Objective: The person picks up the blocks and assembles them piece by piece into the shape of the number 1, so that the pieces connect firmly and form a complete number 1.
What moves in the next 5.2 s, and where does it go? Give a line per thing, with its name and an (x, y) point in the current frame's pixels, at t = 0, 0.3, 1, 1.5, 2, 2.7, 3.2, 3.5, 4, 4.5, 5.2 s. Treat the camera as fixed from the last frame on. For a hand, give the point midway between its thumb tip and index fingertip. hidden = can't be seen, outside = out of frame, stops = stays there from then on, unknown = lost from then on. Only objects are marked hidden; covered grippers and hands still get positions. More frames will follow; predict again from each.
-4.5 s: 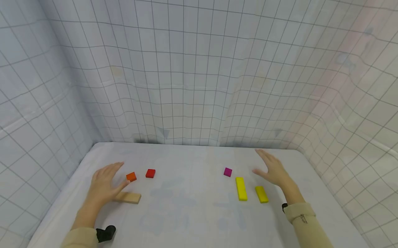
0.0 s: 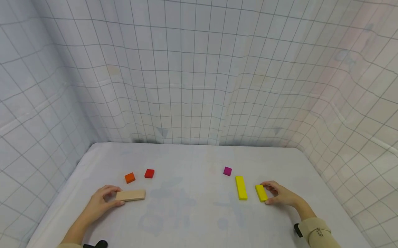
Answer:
natural wood rectangular block: (131, 196) (143, 195) (174, 201) (186, 203) (193, 207) stops
short yellow block: (262, 193) (262, 193) (262, 193) (262, 193) (262, 193) (262, 193) (262, 193) (262, 193) (261, 187) (252, 181) (231, 178)
left hand: (118, 196) (131, 195) (161, 201) (174, 204) (180, 207) stops

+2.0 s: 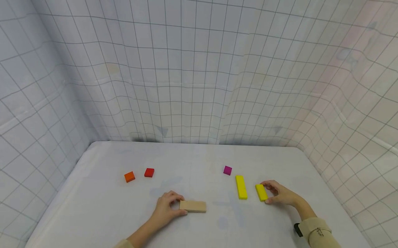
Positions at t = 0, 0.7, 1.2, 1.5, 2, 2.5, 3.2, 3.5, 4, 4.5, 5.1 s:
short yellow block: (262, 193) (262, 193) (262, 193) (262, 193) (261, 186) (252, 180) (231, 177) (224, 179) (213, 182) (202, 185) (199, 188)
right hand: (256, 191) (256, 192) (256, 192) (256, 192) (256, 186) (247, 180) (226, 178) (218, 179) (207, 182) (198, 184) (194, 187)

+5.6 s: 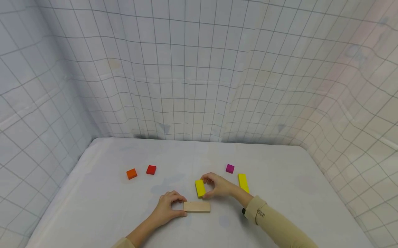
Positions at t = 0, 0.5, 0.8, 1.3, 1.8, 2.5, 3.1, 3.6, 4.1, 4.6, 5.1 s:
right hand: (195, 188) (195, 189) (195, 187) (195, 186) (193, 189) (193, 190) (194, 188) (208, 175) (225, 173) (237, 178) (240, 182)

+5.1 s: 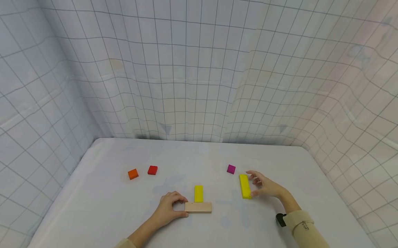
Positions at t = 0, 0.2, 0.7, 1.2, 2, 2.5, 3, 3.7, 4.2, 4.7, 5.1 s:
long yellow block: (245, 187) (245, 187) (245, 187) (245, 186) (245, 187) (243, 183) (233, 175) (218, 169) (209, 169) (204, 170) (203, 173)
right hand: (241, 182) (241, 183) (241, 184) (241, 185) (240, 185) (238, 181) (229, 174) (214, 169) (205, 168) (199, 170) (199, 172)

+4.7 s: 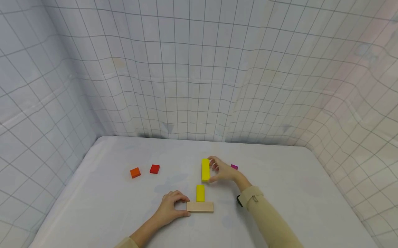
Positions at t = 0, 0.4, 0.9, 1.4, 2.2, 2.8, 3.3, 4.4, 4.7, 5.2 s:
right hand: (201, 169) (201, 172) (201, 172) (201, 169) (197, 171) (196, 170) (197, 171) (208, 160) (219, 159) (227, 165)

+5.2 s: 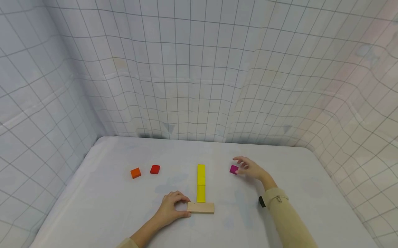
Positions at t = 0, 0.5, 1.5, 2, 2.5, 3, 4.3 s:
small purple square block: (234, 169) (234, 169) (234, 169) (234, 169) (234, 168) (229, 164) (209, 158)
right hand: (228, 165) (227, 169) (228, 169) (229, 169) (229, 167) (224, 163) (204, 157)

